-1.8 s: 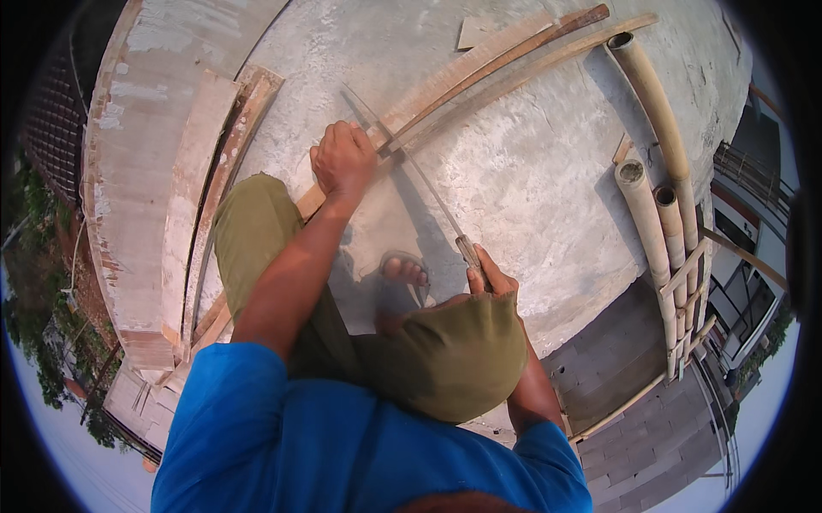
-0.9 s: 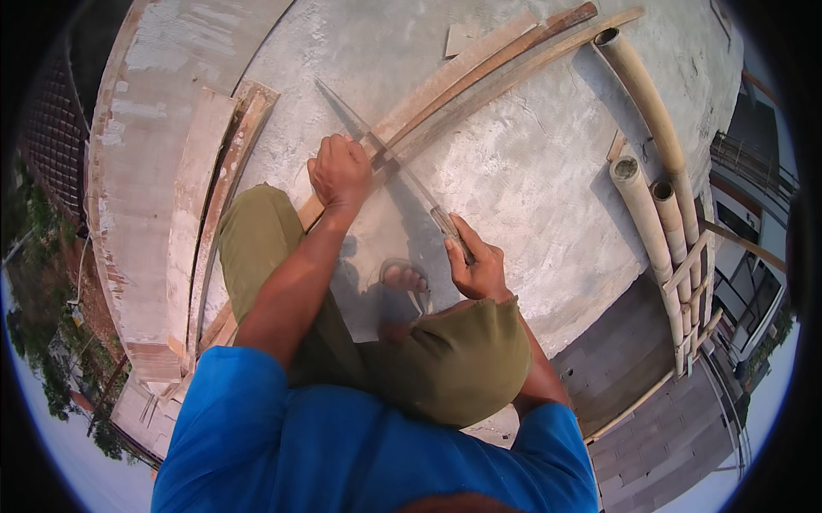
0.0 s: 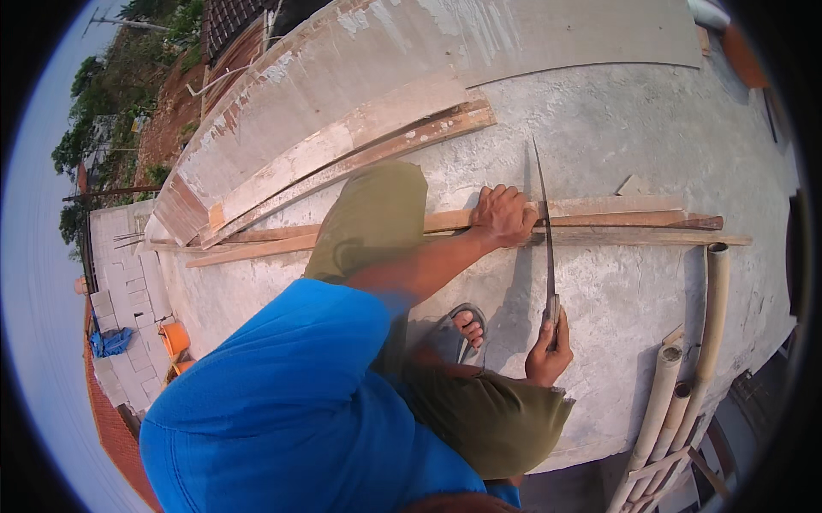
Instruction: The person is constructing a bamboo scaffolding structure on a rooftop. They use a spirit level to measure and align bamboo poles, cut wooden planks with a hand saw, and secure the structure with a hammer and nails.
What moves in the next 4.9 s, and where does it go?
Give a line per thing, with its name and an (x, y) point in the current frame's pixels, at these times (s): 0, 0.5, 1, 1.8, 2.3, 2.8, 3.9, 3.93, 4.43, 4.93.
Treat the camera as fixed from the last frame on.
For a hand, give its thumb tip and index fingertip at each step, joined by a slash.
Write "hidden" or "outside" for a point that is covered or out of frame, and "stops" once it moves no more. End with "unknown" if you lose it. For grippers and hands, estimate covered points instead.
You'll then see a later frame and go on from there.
hand saw: (550, 244) (551, 258) (551, 288) (557, 266) (550, 291) (562, 260) (545, 240) (547, 236) (480, 117) (331, 19)
long wooden strip: (434, 222) (431, 211) (407, 206) (460, 203) (450, 163) (424, 155) (465, 175) (458, 184) (333, 185) (209, 207)
left hand: (526, 213)/(518, 207) (514, 219)/(508, 199) (499, 204)/(499, 190) (494, 195)/(500, 191) (494, 180)/(493, 175) (480, 161)/(479, 154) (504, 181)/(494, 161) (506, 188)/(498, 168) (450, 124)/(438, 104) (266, 63)/(281, 40)
right hand: (548, 323)/(560, 308) (547, 348)/(563, 325) (543, 364)/(564, 344) (534, 327)/(549, 303) (537, 354)/(555, 332) (552, 342)/(571, 322) (542, 302)/(557, 278) (547, 309)/(561, 285) (546, 263)/(561, 205) (473, 246)/(490, 145)

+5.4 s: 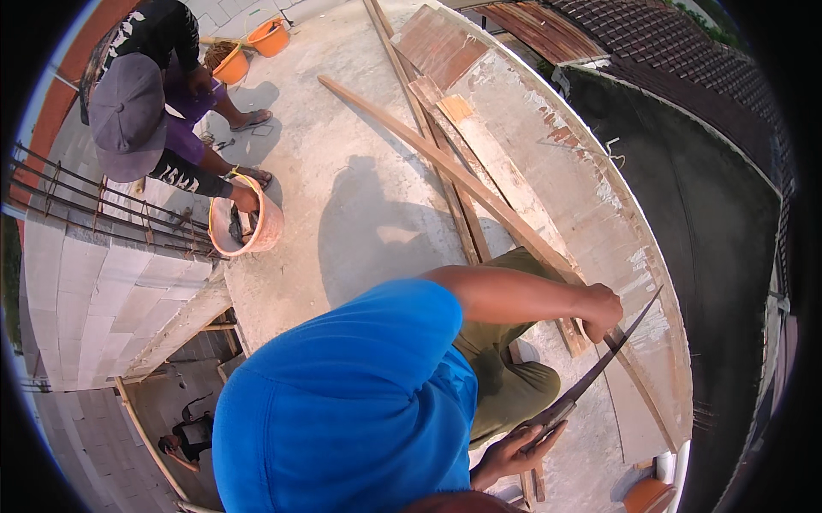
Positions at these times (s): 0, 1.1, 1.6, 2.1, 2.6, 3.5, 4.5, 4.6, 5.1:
hand saw: (597, 368) (563, 358) (597, 334) (607, 357) (563, 449) (574, 434) stops
long wooden strip: (520, 231) (528, 234) (531, 249) (503, 216) (508, 233) (452, 206) hidden hidden hidden
left hand: (591, 326)/(593, 324) (589, 295)/(589, 287) (583, 310)/(584, 305) (584, 311)/(588, 298) (567, 323)/(583, 304) (552, 364)/(541, 339) unknown
right hand: (538, 427)/(557, 421) (533, 397)/(557, 391) (558, 380)/(580, 370) (556, 406)/(577, 403) (531, 435)/(548, 438) (579, 368)/(591, 366) outside unknown

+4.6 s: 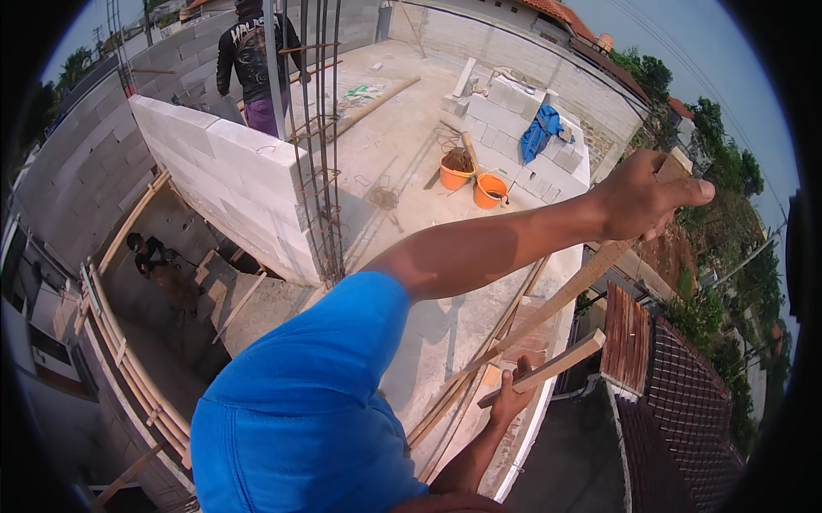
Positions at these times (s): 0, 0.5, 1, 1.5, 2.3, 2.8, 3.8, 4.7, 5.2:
long wooden strip: (572, 289) (476, 238) (392, 234) (267, 297) (96, 444) (72, 404) (101, 446) (98, 432) (93, 427)
short wooden piece: (545, 371) (479, 289) (416, 289) (291, 380) (103, 437) hidden (77, 386) (129, 395) (96, 363)
left hand: (708, 189)/(678, 211) (505, 93)/(500, 99) (334, 450)/(329, 442) outside (167, 490)/(146, 481) (117, 472)/(117, 471) (150, 491)/(151, 495) (134, 481)/(140, 486) (114, 461)/(118, 465)
right hand: (503, 369)/(524, 361) (449, 315)/(469, 297) (406, 323)/(414, 298) (280, 373)/(277, 352) (87, 440)/(75, 416) unknown

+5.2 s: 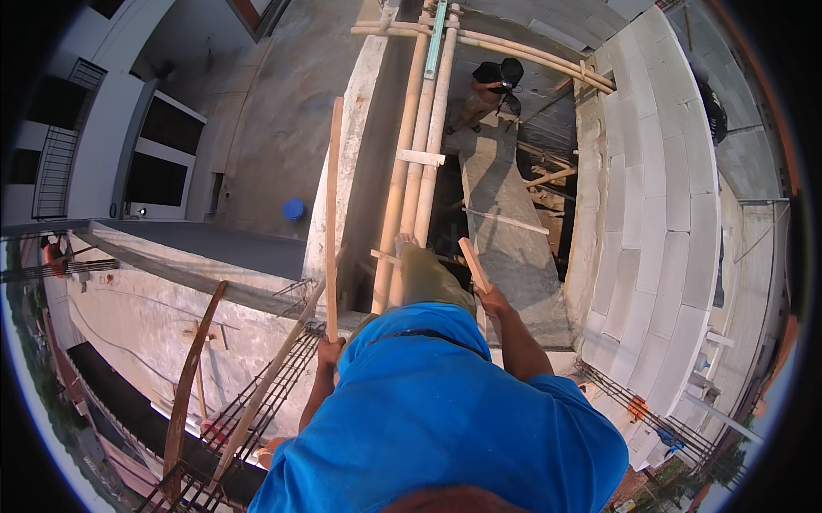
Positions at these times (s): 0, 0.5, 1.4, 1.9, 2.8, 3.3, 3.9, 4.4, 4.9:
long wooden strip: (331, 244) (329, 209) (345, 156) (331, 113) (420, 65) (396, 108) (374, 157) (365, 166) (361, 158)
short wooden piece: (484, 285) (510, 232) (509, 142) (492, 82) outside (392, 8) (375, 77) (377, 90) (375, 85)
left hand: (345, 340)/(342, 341) (345, 281)/(342, 286) (362, 165)/(362, 168) (356, 70)/(351, 72) (395, 26)/(386, 27) (377, 76)/(365, 86) (365, 136)/(354, 142) (359, 149)/(350, 150) (358, 148)/(346, 145)
right hand: (473, 287)/(484, 289) (500, 237)/(512, 241) (501, 146)/(512, 149) (484, 86)/(495, 91) outside (389, 17)/(390, 12) (377, 84)/(374, 81) (385, 93)/(381, 90) (383, 89)/(382, 86)

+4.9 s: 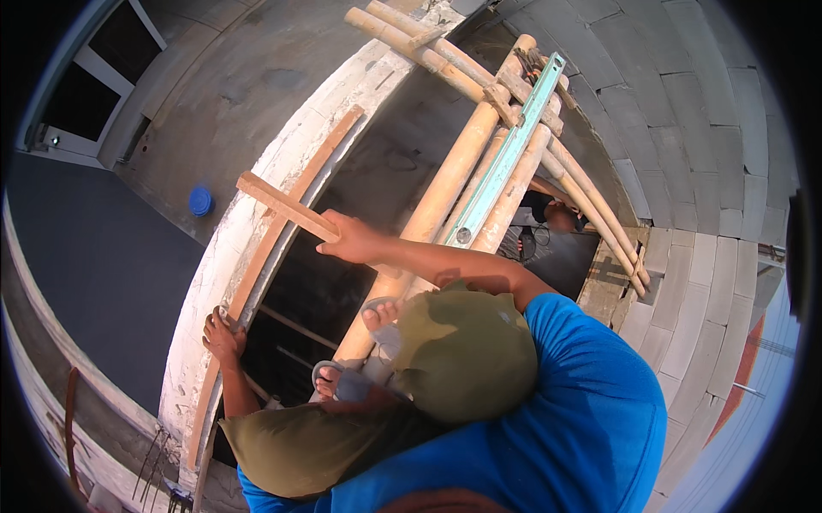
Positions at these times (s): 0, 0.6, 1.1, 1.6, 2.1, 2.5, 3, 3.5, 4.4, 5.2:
long wooden strip: (261, 254) (239, 296) stops
short wooden piece: (306, 219) (234, 282) (232, 358) (251, 377) (247, 342) (247, 361) (243, 407) (229, 503) hidden hidden
turquoise spirit level: (510, 150) (510, 150) (503, 148) (508, 137) (472, 83) (272, 136) (228, 324) (183, 255) hidden hidden
left hand: (238, 327)/(218, 310) (237, 264)/(236, 269) (239, 342)/(239, 348) (259, 366)/(258, 371) (257, 340)/(252, 346) (259, 358)/(256, 364) (253, 401)/(256, 405) (232, 490)/(226, 490) unknown
right hand: (322, 249)/(324, 225) (311, 224)/(320, 207) (475, 164)/(513, 154) (485, 150)/(493, 153) (460, 96)/(459, 85) (360, 205)/(350, 170) (321, 311)/(291, 282) (446, 336)/(413, 240) unknown

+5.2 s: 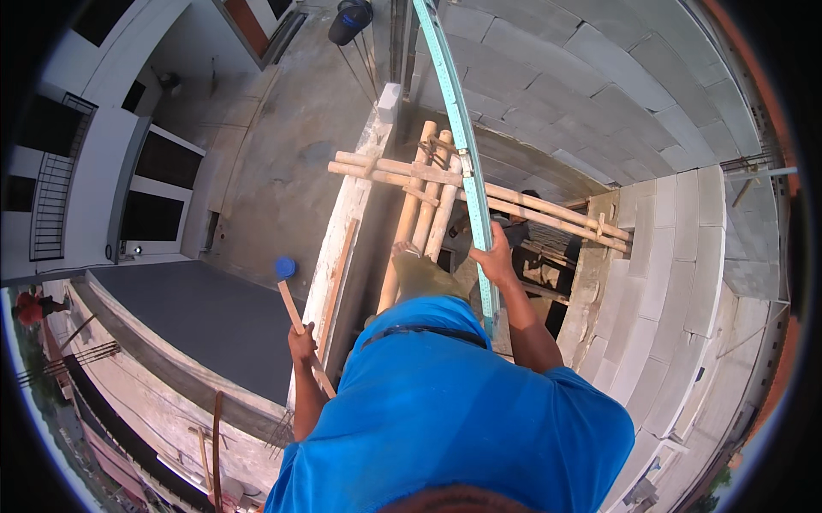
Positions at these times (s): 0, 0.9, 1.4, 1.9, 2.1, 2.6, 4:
short wooden piece: (303, 337) (338, 167) (471, 100) (571, 68) (586, 88) (529, 121) (443, 176)
turquoise spirit level: (467, 167) (333, 139) (461, 67) (539, 73) (550, 83) (527, 129) (464, 183)
left hand: (311, 325)/(308, 328) (336, 134)/(337, 126) (479, 71)/(471, 51) (557, 88)/(567, 75) (569, 94)/(581, 85) (516, 136)/(521, 127) (433, 181)/(438, 164)
right hand: (473, 250)/(480, 232) (407, 220)/(400, 188) (443, 156)/(455, 130) (501, 134)/(519, 133) (507, 124)/(528, 128) (480, 190)/(492, 195) (446, 246)/(448, 252)

